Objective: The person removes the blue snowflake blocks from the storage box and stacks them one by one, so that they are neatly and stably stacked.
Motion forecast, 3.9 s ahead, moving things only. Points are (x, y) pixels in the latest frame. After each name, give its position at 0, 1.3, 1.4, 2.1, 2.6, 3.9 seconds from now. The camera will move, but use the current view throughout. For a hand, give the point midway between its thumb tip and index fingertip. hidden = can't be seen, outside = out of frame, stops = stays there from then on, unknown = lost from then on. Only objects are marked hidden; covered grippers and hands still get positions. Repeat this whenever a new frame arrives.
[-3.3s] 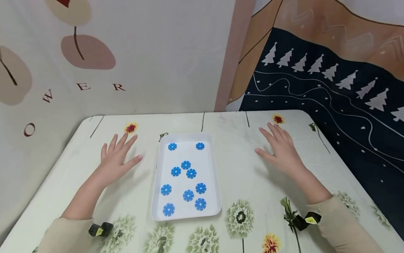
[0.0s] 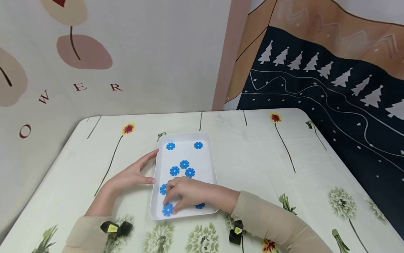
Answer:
blue snowflake block: (168, 209) (170, 211) (171, 211) (171, 202) (177, 189) (221, 160)
right hand: (162, 211) (163, 214) (163, 214) (163, 205) (170, 192) (215, 162)

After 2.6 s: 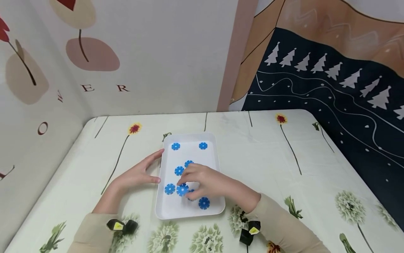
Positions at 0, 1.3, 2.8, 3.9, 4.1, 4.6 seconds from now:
blue snowflake block: (182, 190) (226, 161) (230, 163) stops
right hand: (175, 192) (220, 163) (224, 165) (221, 161) (218, 163) (204, 176)

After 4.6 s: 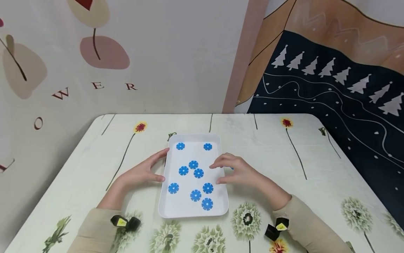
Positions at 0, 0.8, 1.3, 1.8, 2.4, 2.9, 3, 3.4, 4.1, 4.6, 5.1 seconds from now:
blue snowflake block: (196, 195) (196, 195) (196, 195) (196, 196) (196, 197) (196, 197) (195, 195) (194, 189) (206, 176) (221, 168) (233, 163)
right hand: (208, 176) (191, 190) (190, 196) (189, 198) (189, 199) (190, 199) (188, 197) (187, 191) (200, 178) (215, 170) (227, 164)

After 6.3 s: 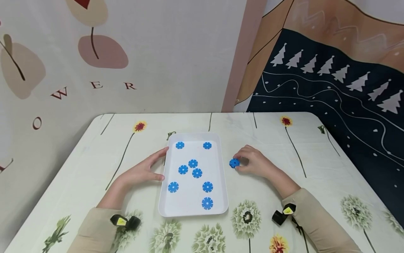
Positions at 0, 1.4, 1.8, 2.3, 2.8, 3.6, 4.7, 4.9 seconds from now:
right hand: (229, 165) (228, 164) (228, 158) (213, 175) (203, 195) (201, 206) stops

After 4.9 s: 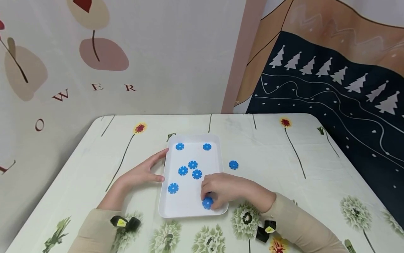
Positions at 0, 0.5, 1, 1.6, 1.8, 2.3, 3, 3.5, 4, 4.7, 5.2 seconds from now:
blue snowflake block: (208, 203) (206, 199) (207, 190) (218, 177) (223, 173) (232, 165) stops
right hand: (202, 206) (201, 201) (201, 192) (213, 179) (218, 175) (226, 166) stops

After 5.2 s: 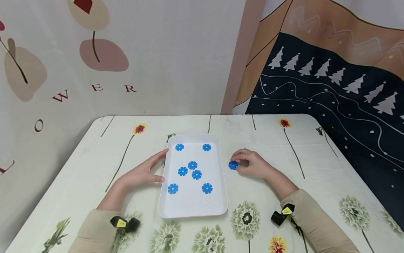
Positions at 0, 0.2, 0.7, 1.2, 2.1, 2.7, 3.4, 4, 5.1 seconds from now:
blue snowflake block: (173, 189) (173, 189) (173, 189) (173, 189) (173, 189) (173, 189) (173, 190) (176, 189) (185, 181)
right hand: (228, 165) (229, 164) (221, 167) (200, 177) (172, 190) (167, 190) (167, 192) (169, 191) (179, 182)

